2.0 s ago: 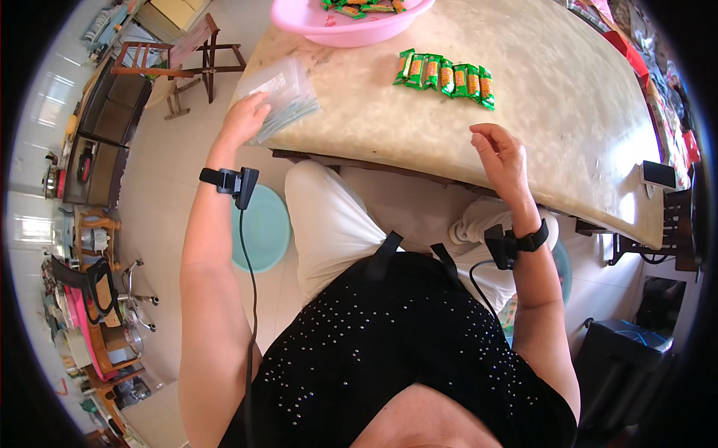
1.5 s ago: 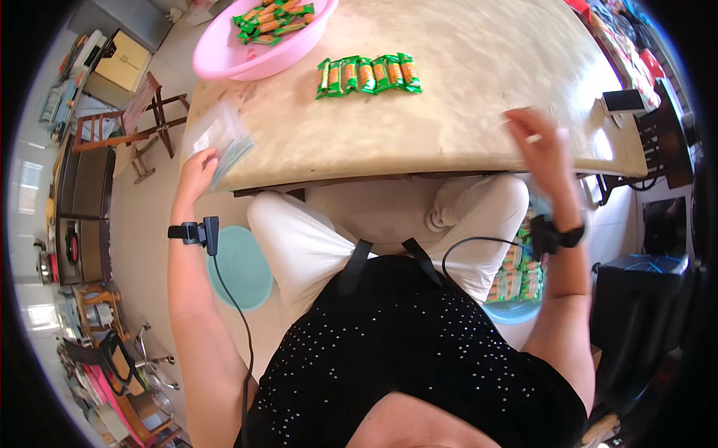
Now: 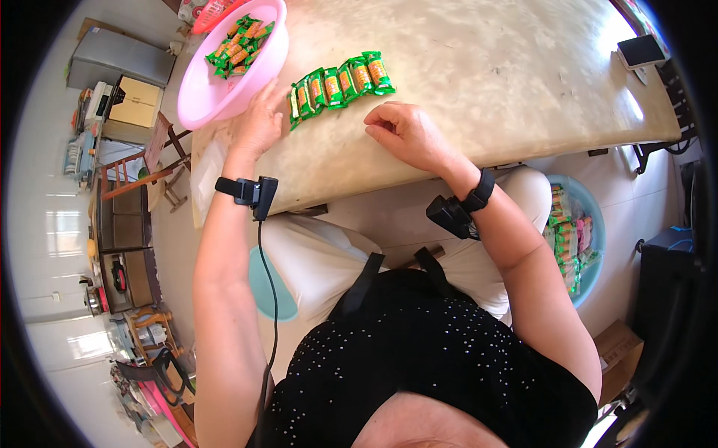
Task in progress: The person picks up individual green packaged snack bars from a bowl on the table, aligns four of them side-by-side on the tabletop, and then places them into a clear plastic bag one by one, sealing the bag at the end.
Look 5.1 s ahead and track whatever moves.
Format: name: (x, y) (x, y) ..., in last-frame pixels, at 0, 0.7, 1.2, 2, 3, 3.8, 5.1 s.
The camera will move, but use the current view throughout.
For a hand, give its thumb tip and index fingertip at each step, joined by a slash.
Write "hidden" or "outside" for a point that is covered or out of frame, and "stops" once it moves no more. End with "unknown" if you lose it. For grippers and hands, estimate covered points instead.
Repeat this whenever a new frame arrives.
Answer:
green snack bar: (294, 105) (297, 147) (364, 136) stops
green snack bar: (303, 99) (303, 99) (303, 99) (299, 126) (342, 139) stops
green snack bar: (316, 92) (316, 92) (316, 92) (316, 92) (316, 92) (307, 140) (320, 140)
green snack bar: (332, 87) (332, 87) (332, 87) (332, 87) (332, 87) (332, 87) (313, 101)
left hand: (275, 111)/(282, 87) (291, 162)/(276, 157) (364, 147)/(358, 141) (293, 129)/(287, 123) (309, 106)/(316, 92) (306, 154)/(300, 151) (304, 111)/(305, 99)

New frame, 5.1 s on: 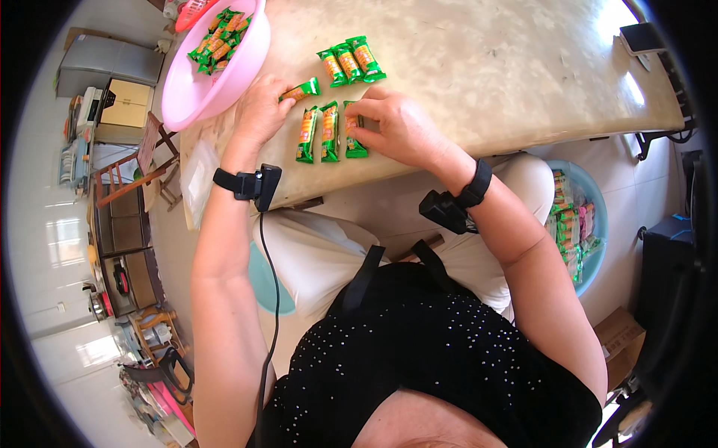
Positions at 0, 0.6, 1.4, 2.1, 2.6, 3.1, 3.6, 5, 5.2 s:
green snack bar: (330, 131) (330, 131) (340, 121) (339, 122) (339, 122) (339, 122) (339, 122) (341, 116) (344, 115)
green snack bar: (307, 133) (307, 133) (325, 116) (326, 122) stops
green snack bar: (298, 92) (287, 122) (308, 116) (310, 124) stops
green snack bar: (333, 67) (333, 67) (333, 67) (325, 71) (290, 91) (283, 118) (282, 123) (296, 126) (296, 126)
left hand: (291, 102)/(291, 90) (283, 137)/(280, 133) (345, 153)/(332, 109) (314, 79)/(323, 65) (291, 99)/(282, 96) (284, 132)/(279, 112) (264, 128)/(262, 114) (339, 69)/(350, 55) (338, 69)/(345, 61)
right hand: (354, 129)/(350, 114) (354, 127)/(349, 112) (357, 136)/(349, 118) (357, 129)/(355, 118) (356, 127)/(354, 118) (357, 125)/(355, 116) (355, 124)/(353, 115) (349, 152)/(346, 134) (350, 150)/(348, 132)

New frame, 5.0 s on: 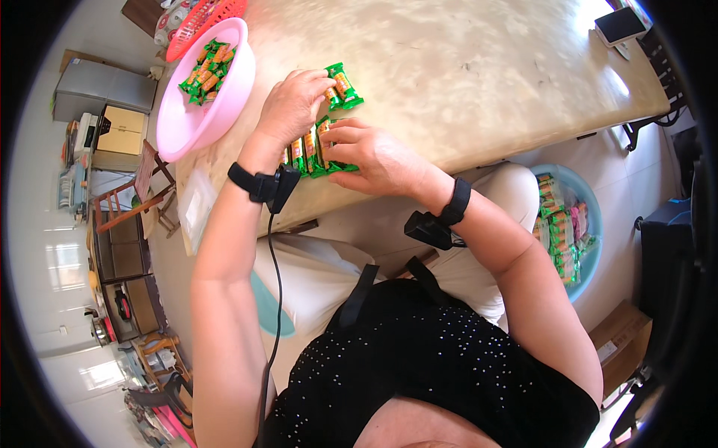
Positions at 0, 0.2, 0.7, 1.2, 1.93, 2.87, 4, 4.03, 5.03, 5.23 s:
green snack bar: (338, 160) (341, 159) (344, 159) (348, 157) hidden hidden (347, 156) (346, 156) (339, 129) (334, 121)
green snack bar: (325, 142) (328, 141) (326, 141) (328, 141) (327, 136) hidden (325, 142) (325, 142) (325, 136) (320, 128)
green snack bar: (312, 150) (312, 150) (312, 150) (312, 150) (312, 150) (312, 150) (312, 150) (312, 150) (316, 139) (310, 132)
green snack bar: (298, 155) (298, 155) (298, 155) (298, 155) (298, 155) (298, 155) (298, 155) (298, 155) (302, 144) (297, 137)
green snack bar: (331, 93) (331, 94) (281, 108) (268, 154) hidden (267, 157) (267, 157) (267, 157) (278, 147) (275, 143)
green snack bar: (343, 85) (343, 85) (343, 85) (343, 85) (352, 81) (318, 96) (248, 160) (251, 161) (258, 158) (257, 154)
left hand: (323, 96)/(332, 81) (322, 95)/(328, 87) (282, 115)/(269, 112) (270, 153)/(261, 161) (337, 74)/(349, 61) (301, 88)/(297, 89) (252, 158)/(241, 156) (254, 158)/(243, 158) (325, 184)/(307, 135) (324, 175)/(303, 129)

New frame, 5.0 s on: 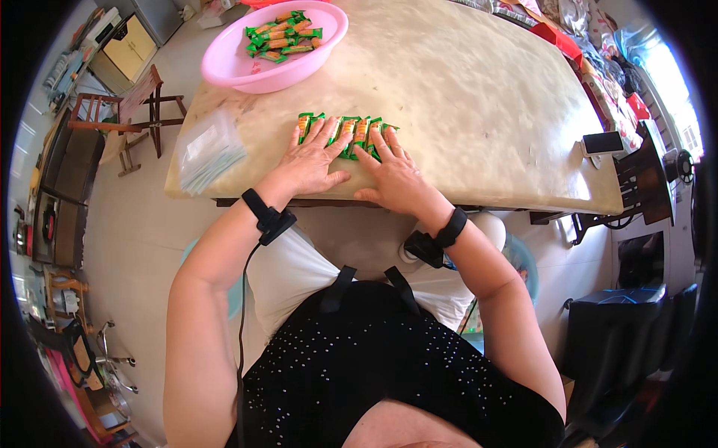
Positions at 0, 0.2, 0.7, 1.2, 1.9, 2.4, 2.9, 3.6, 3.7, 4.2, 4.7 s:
green snack bar: (388, 136) (384, 129) (352, 105) (335, 97) (333, 105) stops
green snack bar: (375, 136) (371, 128) (340, 106) (322, 98) stops
green snack bar: (361, 136) (358, 128) (330, 106) (312, 100) stops
green snack bar: (347, 134) (344, 127) (322, 115) (302, 104) (295, 107) stops
green snack bar: (333, 132) (329, 126) (309, 115) (291, 105) (284, 108) stops
green snack bar: (317, 128) (315, 123) (297, 114) (280, 106) (272, 110) stops
green snack bar: (304, 127) (302, 123) (284, 115) (268, 109) (261, 114) stops
clear plastic zip bag: (208, 147) (208, 147) (208, 147) (208, 147) (215, 145) (214, 143) (244, 125) (405, 151) (406, 153) (421, 154) (417, 159)
right hand: (357, 194)/(356, 146) (355, 186)/(353, 137) (328, 162)/(327, 116) (316, 151)/(311, 105) (378, 166)/(385, 140) (374, 164)/(382, 141) (362, 167)/(364, 150) (404, 163)/(398, 169) (406, 165)/(401, 171) (408, 172)/(404, 176) (408, 171)/(404, 176)

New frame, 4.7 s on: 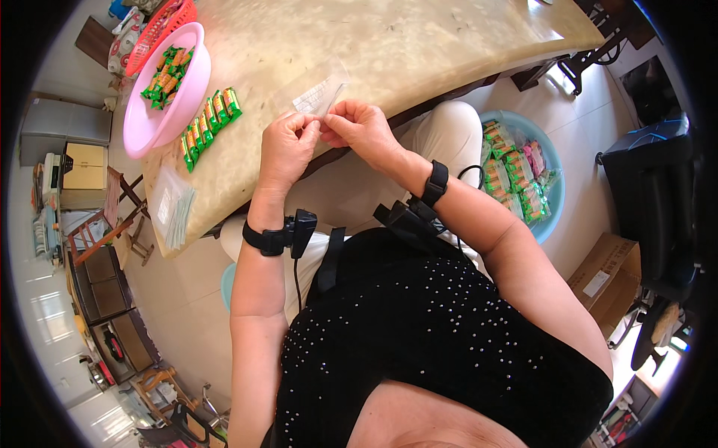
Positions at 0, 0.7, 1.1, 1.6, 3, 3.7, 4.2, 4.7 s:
green snack bar: (185, 152) (185, 152) (185, 152) (185, 152) (185, 152) (189, 151) (175, 155) (283, 149)
clear plastic zip bag: (320, 99) (311, 117) (309, 108) (305, 111) (286, 103) (278, 98) stops
left hand: (316, 122)/(317, 122) (286, 113)/(286, 114) (303, 129)/(303, 126) (289, 126)/(283, 123) (273, 134)/(267, 136) (200, 166)/(189, 153) (182, 171)/(176, 166) (284, 181)/(282, 170)
right hand: (324, 114)/(326, 120) (329, 125)/(330, 131) (330, 120)/(340, 89) (324, 96)/(330, 90) (334, 109)/(327, 108) (332, 97)/(327, 92) (322, 102)/(324, 101) (320, 105)/(323, 103)

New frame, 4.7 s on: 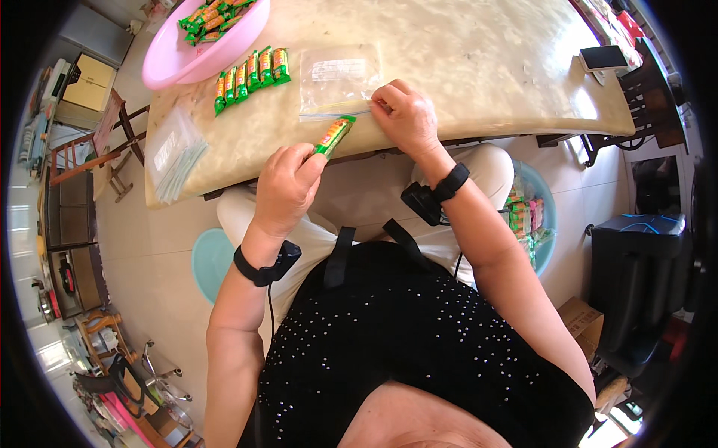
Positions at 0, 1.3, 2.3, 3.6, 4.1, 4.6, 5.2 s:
green snack bar: (230, 86) (230, 86) (230, 86) (230, 86) (230, 86) (222, 109) (346, 106)
green snack bar: (220, 93) (220, 93) (209, 106) (335, 70) (335, 63) stops
green snack bar: (333, 136) (316, 63) stops
left hand: (315, 167)/(321, 156) (322, 86)/(330, 78) (214, 128)/(214, 119) (332, 94)/(339, 68) (322, 102)/(312, 66) (219, 136)/(223, 126) (332, 139)/(342, 131)

